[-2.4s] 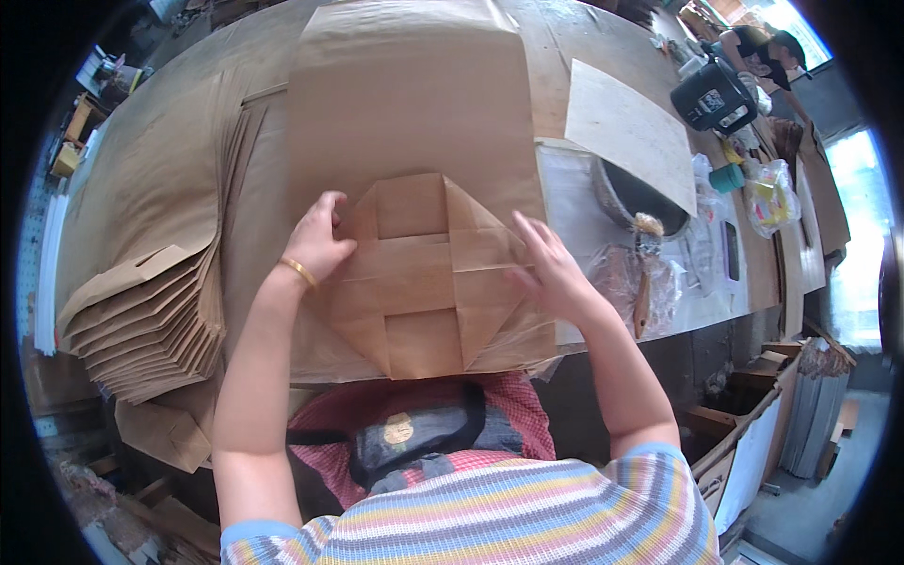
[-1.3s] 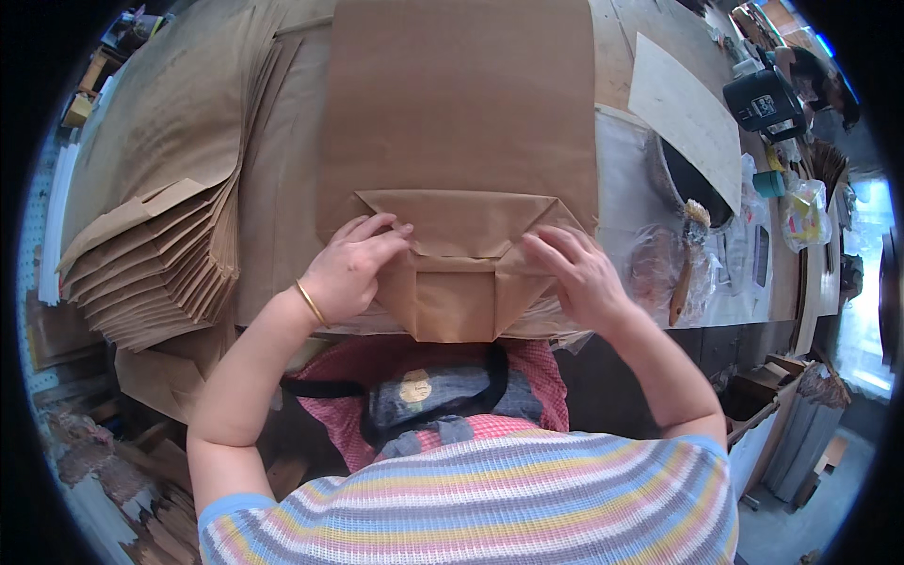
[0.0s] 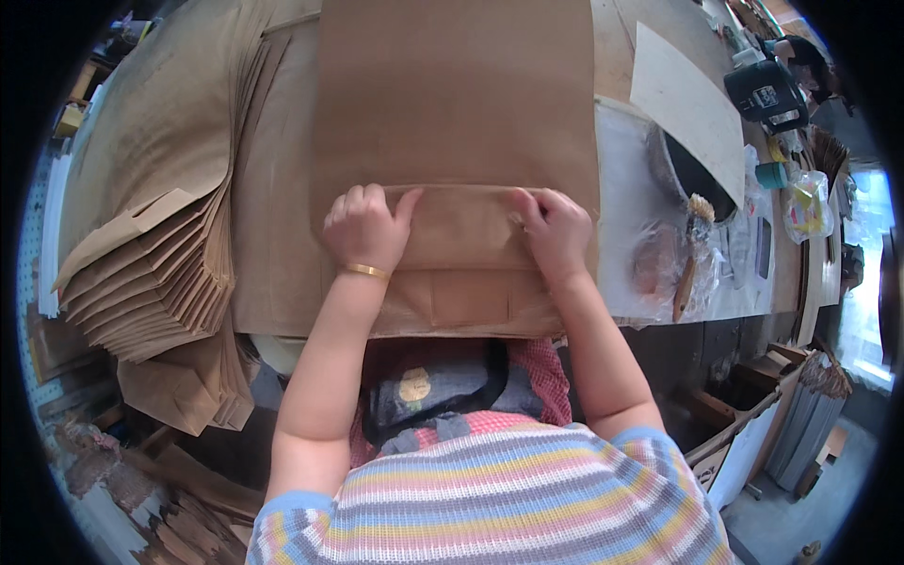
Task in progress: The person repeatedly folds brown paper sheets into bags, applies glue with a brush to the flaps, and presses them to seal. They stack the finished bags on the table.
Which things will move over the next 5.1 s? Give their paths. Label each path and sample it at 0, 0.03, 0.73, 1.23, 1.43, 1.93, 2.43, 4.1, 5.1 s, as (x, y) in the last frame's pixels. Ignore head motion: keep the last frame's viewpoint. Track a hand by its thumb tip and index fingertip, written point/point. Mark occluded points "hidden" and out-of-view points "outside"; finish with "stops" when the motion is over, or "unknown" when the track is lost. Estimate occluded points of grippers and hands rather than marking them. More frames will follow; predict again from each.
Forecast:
brown paper bag: (455, 148) (456, 148) (447, 102) (105, 139) (131, 173) (151, 123) stops
brown paper bag: hidden hidden hidden (443, 106) (443, 106) (466, 146) (460, 166) (469, 166) (457, 176)
left hand: (417, 207)/(382, 202) (418, 214)/(386, 201) (473, 228)/(470, 204) (113, 222)/(119, 206) (134, 245)/(143, 240) (376, 213)/(362, 195) (362, 226)/(362, 221) (401, 188)/(414, 175) (431, 307)/(429, 279)
right hand: (509, 203)/(525, 206) (511, 210)/(524, 208) (540, 251)/(545, 205) (475, 297)/(465, 278) (480, 298)/(471, 279) (553, 204)/(557, 180) (566, 223)/(560, 216) (408, 247)/(419, 245) (516, 300)/(499, 250)

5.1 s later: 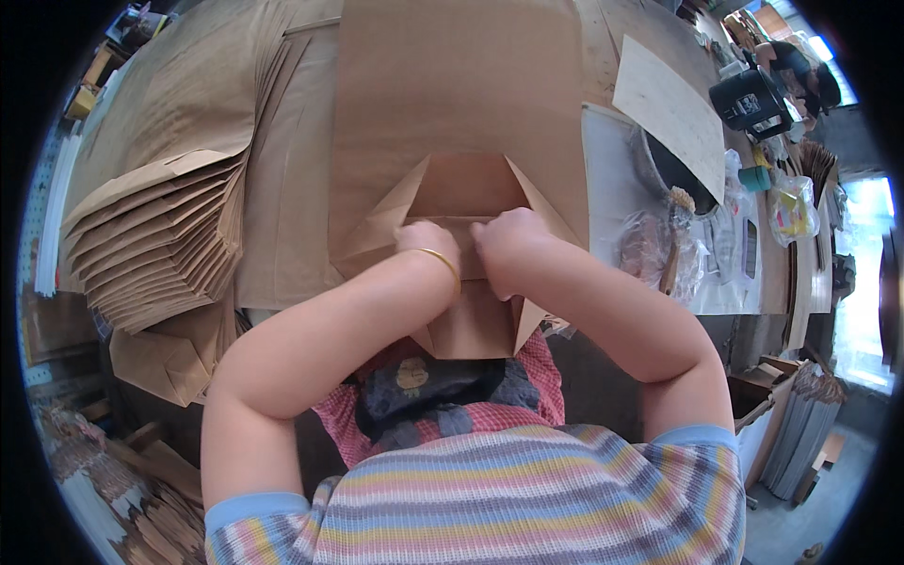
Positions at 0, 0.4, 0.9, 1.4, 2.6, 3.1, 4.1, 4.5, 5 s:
brown paper bag: (460, 162) (457, 130) (464, 133) (477, 116) (462, 136) (450, 138) (448, 146) stops
wooden-handled glue brush: (675, 237) (675, 237) (675, 237) (684, 250) (497, 224) (560, 206) (536, 226) (464, 232) (556, 232)
left hand: (429, 291)/(428, 265) (389, 244)/(405, 210) (407, 232)/(395, 226) (404, 239)/(393, 225) (424, 290)/(410, 168) (430, 283)/(418, 177) (396, 229)/(389, 229) (397, 217)/(387, 206) (398, 214)/(390, 208)
right hand: (512, 286)/(496, 240) (554, 256)/(536, 228) (525, 231)/(529, 230) (679, 279)/(677, 256) (505, 208)/(497, 215) (546, 202)/(547, 201) (535, 217)/(531, 214) (457, 221)/(456, 226) (546, 226)/(547, 226)

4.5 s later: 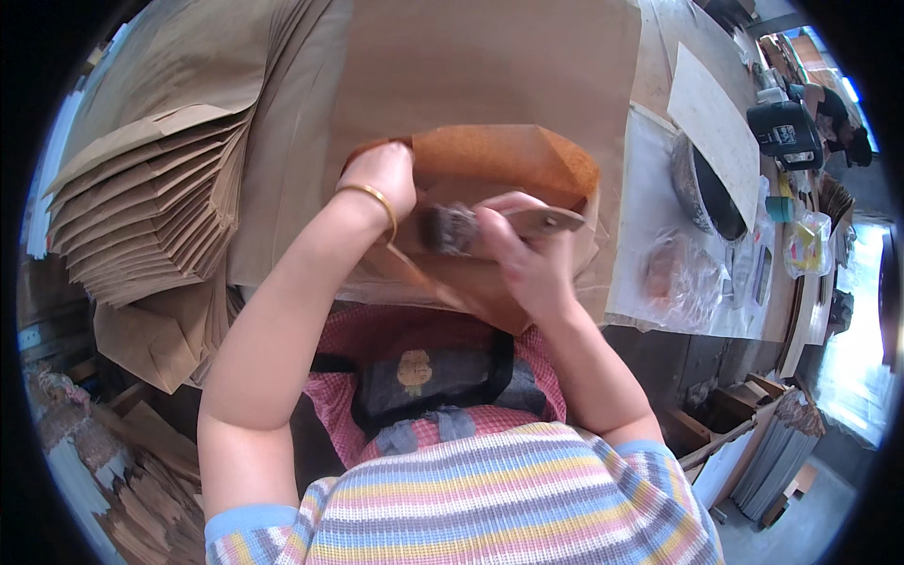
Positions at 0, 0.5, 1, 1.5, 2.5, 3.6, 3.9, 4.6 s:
brown paper bag: (483, 130) (478, 124) (483, 125) (478, 130) (477, 126) (490, 114) (476, 109) (493, 115)
wooden-handled glue brush: (494, 226) (592, 238) (546, 141) (539, 148) (533, 153) (522, 345) (450, 285) (516, 349)
left hand: (413, 195)/(401, 181) (414, 192)/(405, 183) (445, 207)/(441, 202) (422, 190)/(405, 137) (417, 276)/(421, 213) (420, 204)/(430, 159) (424, 184)/(432, 158) (417, 181)/(426, 156)
right hand: (487, 212)/(484, 217) (582, 229)/(582, 229) (589, 168)/(562, 145) (585, 166)/(551, 144) (579, 152)/(545, 137) (519, 354)/(511, 336) (464, 308)/(442, 287) (518, 351)/(514, 333)

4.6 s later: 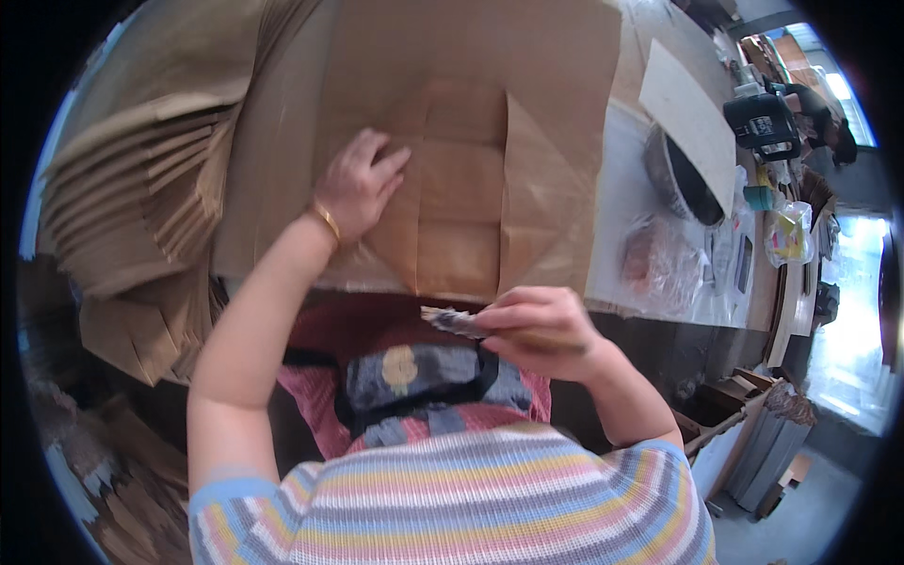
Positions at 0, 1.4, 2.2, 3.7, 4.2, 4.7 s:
wooden-handled glue brush: (494, 332) (694, 220) (683, 242) stops
left hand: (396, 175)/(405, 151) (382, 186)/(382, 158) (364, 183)/(371, 163) (401, 171)/(371, 172) (429, 233)/(411, 156) (429, 239)/(398, 158)
right hand: (497, 334)/(492, 315) (671, 241)/(682, 208) (546, 209)/(528, 185) (505, 184)/(532, 193) (470, 229)/(495, 171) (452, 231)/(477, 165)

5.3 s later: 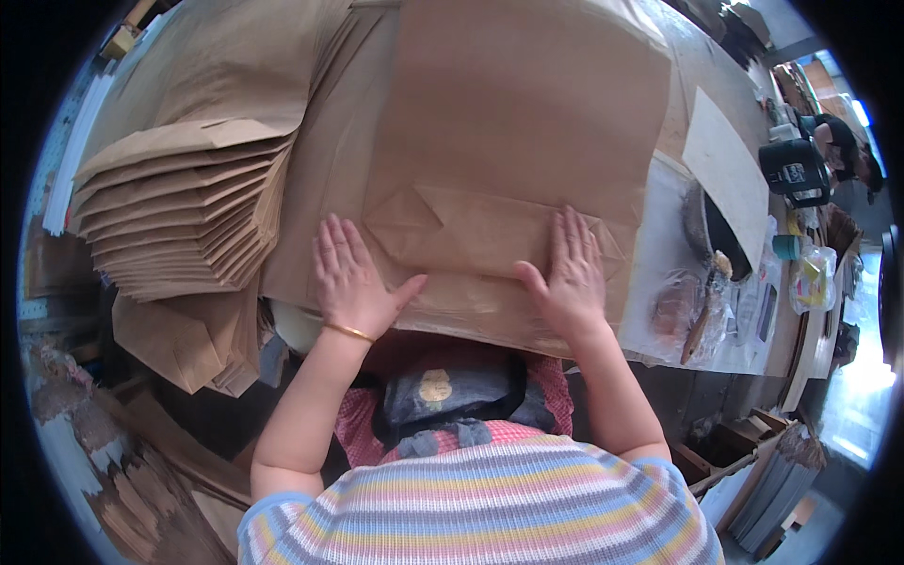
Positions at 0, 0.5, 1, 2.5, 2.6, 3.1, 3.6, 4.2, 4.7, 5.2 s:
brown paper bag: (516, 148) (510, 136) (380, 38) (233, 50) stops
brown paper bag: hidden hidden (554, 116) (516, 171) (518, 179) (518, 189) (511, 193) (512, 158) (512, 165) (509, 172)
left hand: (418, 276)/(368, 212) (518, 272)/(530, 236) (371, 136)/(362, 128) (396, 211)/(387, 199) (409, 234)/(393, 214) (401, 234)/(399, 227) (462, 318)/(481, 257) (433, 229)/(433, 166) (455, 195)/(457, 170) (476, 182)/(476, 166)
right hand: (510, 263)/(552, 211) (694, 353)/(706, 329) unknown

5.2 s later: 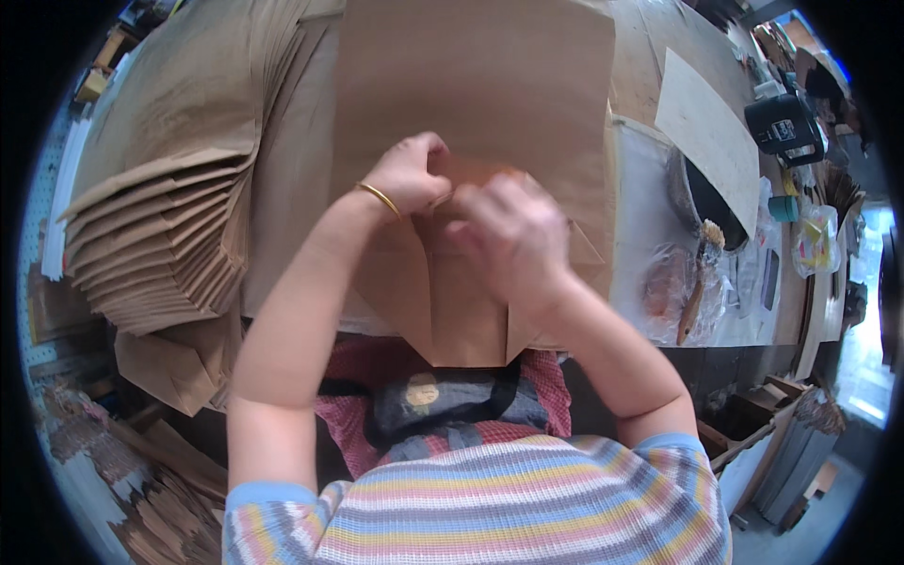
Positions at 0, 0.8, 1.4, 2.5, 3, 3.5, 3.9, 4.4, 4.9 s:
brown paper bag: (473, 162) (482, 165) (486, 149) (488, 127) (485, 121) (476, 147) (478, 150) (487, 161) (484, 162)
wooden-handled glue brush: (701, 275) (701, 275) (701, 275) (749, 287) (757, 247) (603, 257) (481, 258) (611, 277) (553, 240)
left hand: (443, 176)/(443, 160) (466, 287)/(469, 279) (406, 255)/(419, 216) (417, 262)/(407, 242) (396, 292)/(395, 250) (425, 299)/(419, 179) (444, 300)/(439, 190) (423, 296)/(418, 241) (415, 276)/(407, 261)
right hand: (468, 226)/(473, 209) (528, 277)/(516, 251) (571, 276)/(555, 245) (722, 292)/(732, 275) (742, 246)/(739, 239) (612, 236)/(599, 240) (478, 246)/(480, 254) (614, 268)/(608, 265) (553, 243)/(549, 227)

